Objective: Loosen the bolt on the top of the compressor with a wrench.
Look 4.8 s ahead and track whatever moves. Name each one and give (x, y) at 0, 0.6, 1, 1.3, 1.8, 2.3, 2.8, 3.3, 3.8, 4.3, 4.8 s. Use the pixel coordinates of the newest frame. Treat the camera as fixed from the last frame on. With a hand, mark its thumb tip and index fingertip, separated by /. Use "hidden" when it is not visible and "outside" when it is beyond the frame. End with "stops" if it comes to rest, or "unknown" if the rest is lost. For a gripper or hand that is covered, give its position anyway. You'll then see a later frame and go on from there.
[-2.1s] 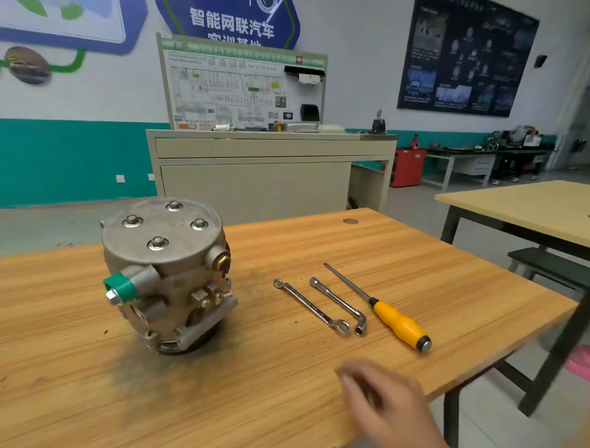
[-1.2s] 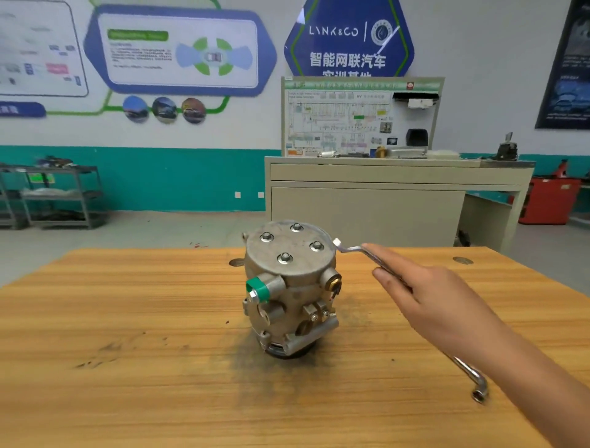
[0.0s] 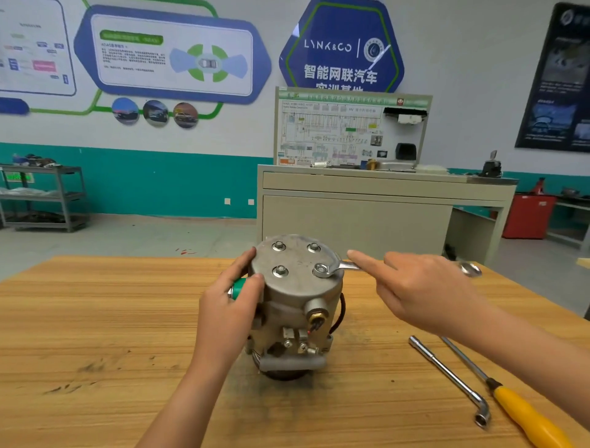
silver offset ring wrench: (396, 267) (392, 224) (408, 293) (408, 284) (408, 307) (399, 282) (412, 283) (390, 186) (404, 299) (382, 242) (399, 270)
gray metal compressor: (293, 305) (292, 304) (294, 304) (304, 304) (305, 303) (295, 305) (303, 302) (299, 302) (299, 302) (308, 301) (298, 302)
silver hex bolt: (321, 270) (327, 269) (327, 269) (327, 269) (341, 270) (322, 266) (333, 271) (321, 270) (323, 267) (337, 265) (320, 268)
left hand: (255, 273)/(255, 242) (257, 283)/(253, 250) (268, 277)/(254, 249) (293, 280)/(266, 246) (283, 273)/(284, 249) (268, 289)/(267, 264) (269, 267)/(280, 243) (258, 273)/(269, 249) (262, 277)/(268, 251) (276, 269)/(284, 245) (259, 273)/(264, 252)
right hand: (382, 282)/(358, 258) (369, 233)/(355, 195) (397, 288)/(351, 236) (402, 282)/(354, 230) (406, 310)/(364, 250) (388, 279)/(348, 234) (407, 290)/(380, 261) (376, 203)/(373, 187) (397, 297)/(353, 242) (392, 255)/(384, 238) (381, 274)/(362, 238)

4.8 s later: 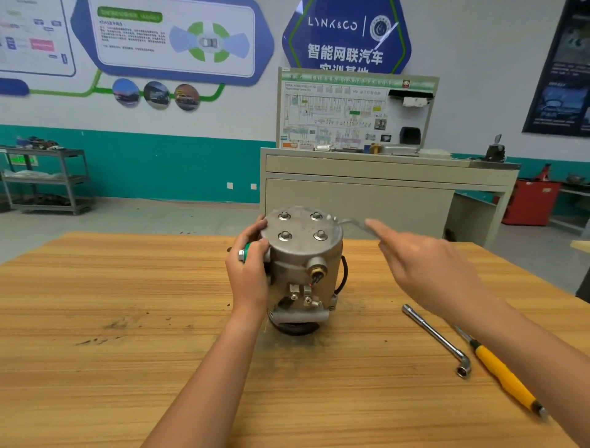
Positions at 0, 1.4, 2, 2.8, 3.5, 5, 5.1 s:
silver offset ring wrench: (392, 236) (357, 207) (396, 260) (403, 244) (392, 216) (398, 224) (401, 251)
gray metal compressor: (301, 270) (313, 268) (307, 269) (306, 267) (308, 267) stops
silver hex bolt: (321, 235) (342, 237) (334, 235) stops
left hand: (266, 240)/(270, 221) (289, 236)/(295, 215) (281, 243)/(283, 220) (272, 239)/(280, 217) (275, 242)/(283, 221) (281, 242)/(286, 218) (284, 242)/(287, 217)
right hand: (376, 239)/(360, 208) (368, 216)/(360, 197) (380, 245)/(364, 226) (384, 253)/(385, 235) (388, 227)/(383, 205) (399, 234)/(390, 212) (397, 258)/(380, 225)

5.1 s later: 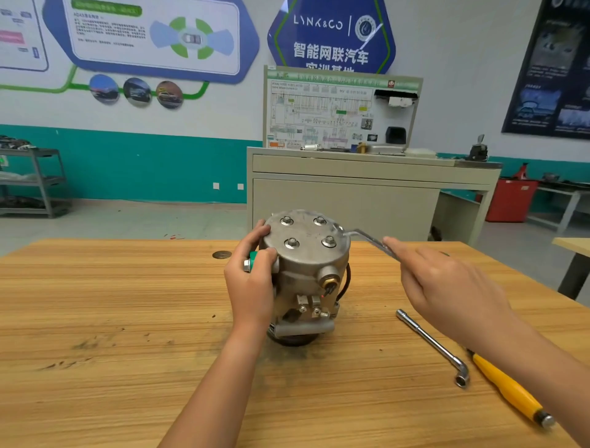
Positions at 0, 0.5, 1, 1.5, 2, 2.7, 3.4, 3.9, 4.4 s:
silver offset ring wrench: (398, 258) (399, 264) (391, 230) (405, 167) (409, 265) (346, 174) (403, 258) (393, 272) (399, 256)
right hand: (394, 265)/(375, 230) (402, 267)/(369, 225) (394, 226)/(394, 218) (402, 177)/(390, 147) (407, 266)/(364, 212) (346, 172)/(347, 167) (405, 254)/(363, 210) (427, 294)/(405, 250) (388, 250)/(344, 214)

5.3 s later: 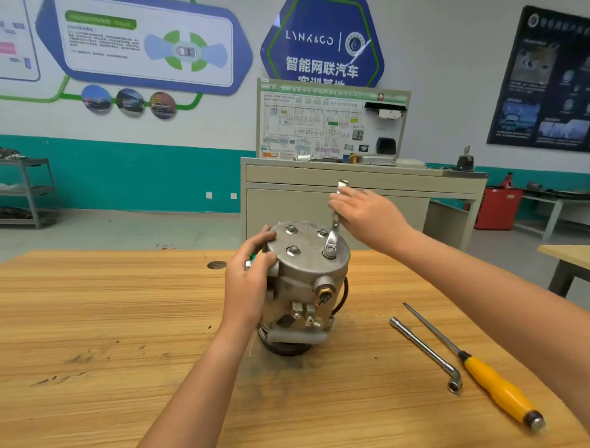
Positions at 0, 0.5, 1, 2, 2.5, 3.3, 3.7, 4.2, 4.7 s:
silver offset ring wrench: (336, 220) (389, 243) (385, 278) (396, 257) (396, 274) (407, 167) (395, 273) (401, 278) (326, 214)
left hand: (267, 253)/(280, 233) (264, 260)/(272, 237) (268, 261)/(274, 238) (265, 263)/(271, 238) (271, 263)/(276, 238) (268, 259)/(279, 235) (266, 261)/(275, 237) (276, 261)/(284, 236) (267, 255)/(279, 230)
right hand: (349, 216)/(343, 205) (391, 250)/(363, 204) (392, 282)/(353, 226) (386, 258)/(357, 221) (393, 273)/(356, 223) (392, 173)/(389, 157) (405, 276)/(368, 225) (406, 294)/(380, 240) (328, 217)/(322, 204)

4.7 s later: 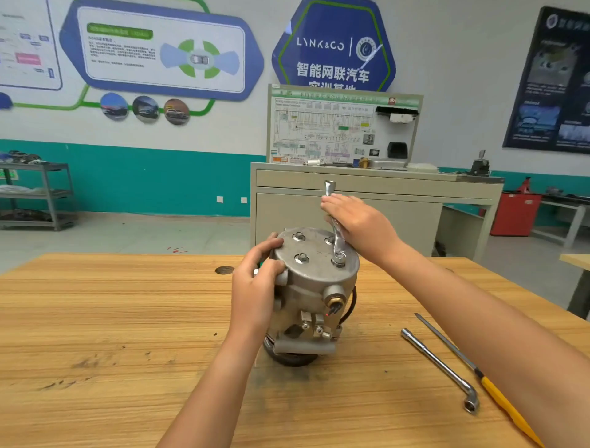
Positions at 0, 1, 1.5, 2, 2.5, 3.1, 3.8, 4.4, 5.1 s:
silver offset ring wrench: (335, 222) (404, 293) (345, 226) (401, 274) (411, 294) (327, 210) (409, 277) (410, 284) (412, 204)
left hand: (274, 263)/(286, 238) (271, 268)/(280, 242) (281, 258)/(295, 237) (269, 267)/(279, 241) (275, 264)/(284, 240) (274, 263)/(284, 239) (278, 273)/(282, 247) (287, 272)/(287, 248) (270, 272)/(277, 247)
right hand: (336, 224)/(330, 210) (391, 289)/(358, 237) (342, 214)/(337, 204) (401, 277)/(367, 235) (404, 298)/(366, 242) (325, 208)/(317, 196) (412, 278)/(365, 225) (436, 314)/(401, 263) (396, 218)/(389, 213)

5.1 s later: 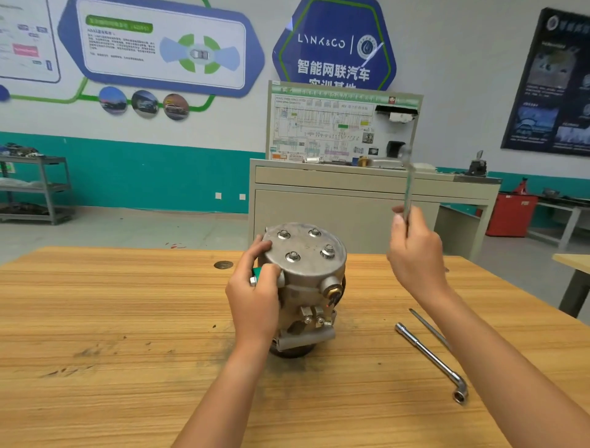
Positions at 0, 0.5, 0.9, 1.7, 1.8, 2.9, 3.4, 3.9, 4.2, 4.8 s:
silver offset ring wrench: (407, 201) (393, 277) (402, 269) (331, 216) (332, 212) (406, 280) (331, 206) (402, 271) (393, 278) (396, 275)
left hand: (269, 265)/(276, 240) (273, 266)/(279, 240) (276, 267)/(280, 240) (280, 262)/(287, 238) (273, 263)/(281, 239) (276, 263)/(283, 240) (282, 263)/(290, 239) (275, 265)/(283, 242) stops
right hand: (392, 214)/(386, 210) (397, 275)/(374, 236) (415, 272)/(385, 246) (328, 210)/(321, 194) (335, 203)/(333, 195) (407, 288)/(386, 241) (329, 190)/(328, 188) (409, 273)/(377, 231) (404, 287)/(368, 233) (397, 275)/(363, 236)

